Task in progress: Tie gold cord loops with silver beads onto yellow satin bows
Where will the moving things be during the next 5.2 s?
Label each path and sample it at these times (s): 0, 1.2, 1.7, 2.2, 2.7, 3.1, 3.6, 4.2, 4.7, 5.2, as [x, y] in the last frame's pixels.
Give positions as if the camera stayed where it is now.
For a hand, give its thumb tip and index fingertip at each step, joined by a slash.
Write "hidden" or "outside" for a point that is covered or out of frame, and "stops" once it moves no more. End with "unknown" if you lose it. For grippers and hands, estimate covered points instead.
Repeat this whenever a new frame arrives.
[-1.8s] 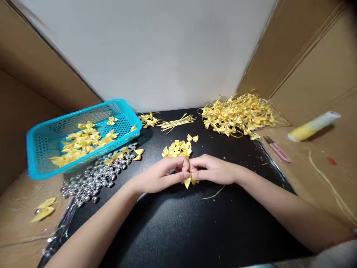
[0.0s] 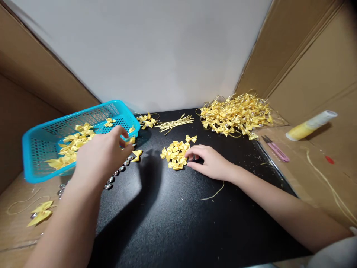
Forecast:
yellow satin bow: [131, 141] [127, 156] stops
yellow satin bow: hidden [181, 159] [181, 155] [182, 160] [184, 164] [187, 166] [187, 178] [186, 174] [186, 165] [123, 149]
left hand: [133, 143]/[127, 141] [181, 170]/[183, 157] [183, 158]/[180, 150] [181, 159]/[182, 157] [180, 166]/[179, 169] [182, 166]/[179, 170] [188, 172]/[177, 178] [186, 168]/[178, 172] [182, 164]/[180, 163] [127, 147]/[122, 144]
right hand: [188, 164]/[185, 160] [183, 157]/[184, 160] [185, 159]/[185, 155] [187, 161]/[185, 159] [188, 166]/[189, 166] [189, 168]/[191, 168] [188, 177]/[197, 177] [189, 177]/[200, 177] [190, 165]/[193, 160] [187, 167]/[183, 163]

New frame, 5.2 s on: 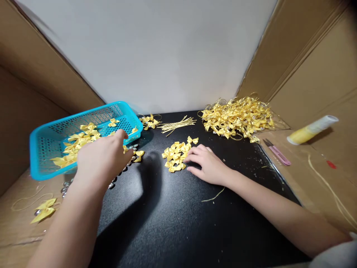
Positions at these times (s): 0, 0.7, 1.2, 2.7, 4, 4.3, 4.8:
yellow satin bow: [126, 149] [129, 173] stops
yellow satin bow: hidden [186, 174] [193, 179] [193, 182] [191, 177] [191, 172] [177, 161]
left hand: [130, 147]/[125, 144] [176, 172]/[176, 171] [189, 176]/[187, 173] [190, 178]/[189, 180] [190, 176]/[182, 177] [188, 169]/[182, 169] [173, 163]/[171, 164]
right hand: [188, 168]/[185, 164] [188, 178]/[191, 179] [193, 185]/[193, 180] [195, 180]/[197, 179] [196, 181]/[204, 177] [195, 172]/[202, 163] [192, 163]/[191, 162]

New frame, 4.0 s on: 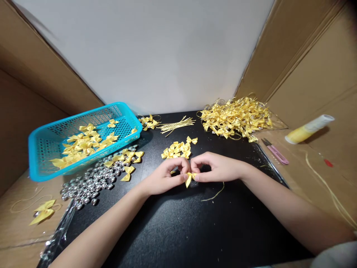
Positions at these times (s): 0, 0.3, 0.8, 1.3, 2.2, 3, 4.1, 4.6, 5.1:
yellow satin bow: [190, 177] [190, 172] [177, 161] hidden hidden hidden hidden hidden hidden
yellow satin bow: hidden hidden hidden [170, 170] [184, 168] [189, 163] [188, 172] [188, 172] [188, 175]
left hand: [190, 176]/[182, 177] [188, 169]/[181, 169] [173, 163]/[170, 164] [155, 165]/[152, 159] [183, 169]/[176, 176] [190, 164]/[189, 152] [187, 170]/[185, 171] [188, 171]/[184, 173] [188, 173]/[182, 178]
right hand: [195, 181]/[203, 177] [194, 172]/[201, 163] [191, 163]/[191, 162] [179, 195]/[170, 178] [185, 164]/[185, 167] [189, 157]/[186, 159] [191, 167]/[192, 171] [190, 168]/[192, 172] [192, 170]/[194, 175]

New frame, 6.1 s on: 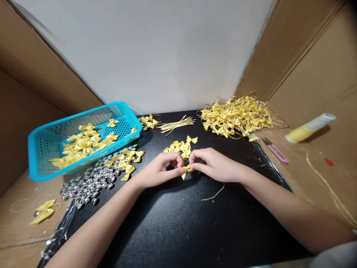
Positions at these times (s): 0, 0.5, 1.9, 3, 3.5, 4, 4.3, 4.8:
yellow satin bow: [186, 170] [185, 173] hidden [130, 170] stops
yellow satin bow: hidden hidden [174, 167] [189, 182] [195, 191] [196, 197] [197, 198] [194, 195]
left hand: [186, 169]/[179, 173] [188, 175]/[185, 170] [163, 165]/[168, 161] [183, 183]/[184, 183] [192, 187]/[189, 189] [193, 192]/[189, 195] [193, 192]/[189, 196] [192, 190]/[187, 194]
right hand: [191, 166]/[194, 170] [190, 168]/[192, 171] [186, 180]/[180, 178] [190, 178]/[193, 177] [197, 186]/[200, 186] [196, 193]/[203, 194] [198, 195]/[206, 196] [198, 196]/[204, 195]

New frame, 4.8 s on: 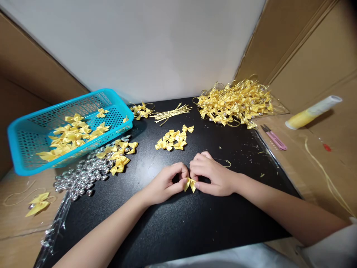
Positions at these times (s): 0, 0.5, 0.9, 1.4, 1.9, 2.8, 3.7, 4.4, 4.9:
yellow satin bow: [190, 184] [187, 179] [189, 177] [186, 175] [148, 147] hidden hidden hidden hidden
yellow satin bow: hidden hidden hidden hidden hidden [188, 163] [189, 170] [190, 175] [189, 174]
left hand: [188, 179]/[182, 183] [188, 178]/[186, 176] [188, 175]/[183, 174] [190, 176]/[186, 174] [150, 151]/[150, 152] [184, 164]/[184, 165] [187, 172]/[186, 172] [188, 174]/[184, 177] [188, 177]/[184, 181]
right hand: [193, 184]/[199, 184] [191, 176]/[195, 179] [193, 173]/[197, 176] [191, 171]/[195, 175] [197, 161]/[196, 157] [193, 164]/[187, 154] [193, 166]/[194, 172] [193, 171]/[195, 174] [192, 171]/[192, 175]

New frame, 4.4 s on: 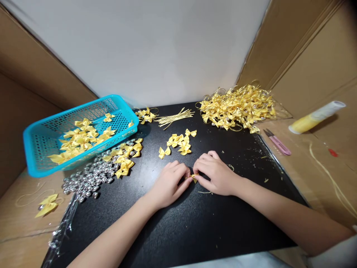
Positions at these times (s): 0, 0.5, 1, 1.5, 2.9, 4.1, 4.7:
yellow satin bow: [194, 179] [192, 178] [192, 174] [196, 190] hidden hidden hidden
yellow satin bow: [165, 152] [165, 152] [165, 152] [165, 152] [183, 170] [188, 174] [190, 177]
left hand: [191, 178]/[188, 181] [192, 181]/[187, 185] [190, 180]/[188, 182] [194, 183]/[187, 191] [177, 165]/[179, 167] [191, 172]/[188, 166] [185, 175]/[185, 176]
right hand: [196, 175]/[198, 178] [195, 175]/[196, 179] [195, 174]/[196, 177] [196, 184]/[205, 186] [194, 174]/[189, 163] [197, 170]/[193, 169] [195, 172]/[194, 179]

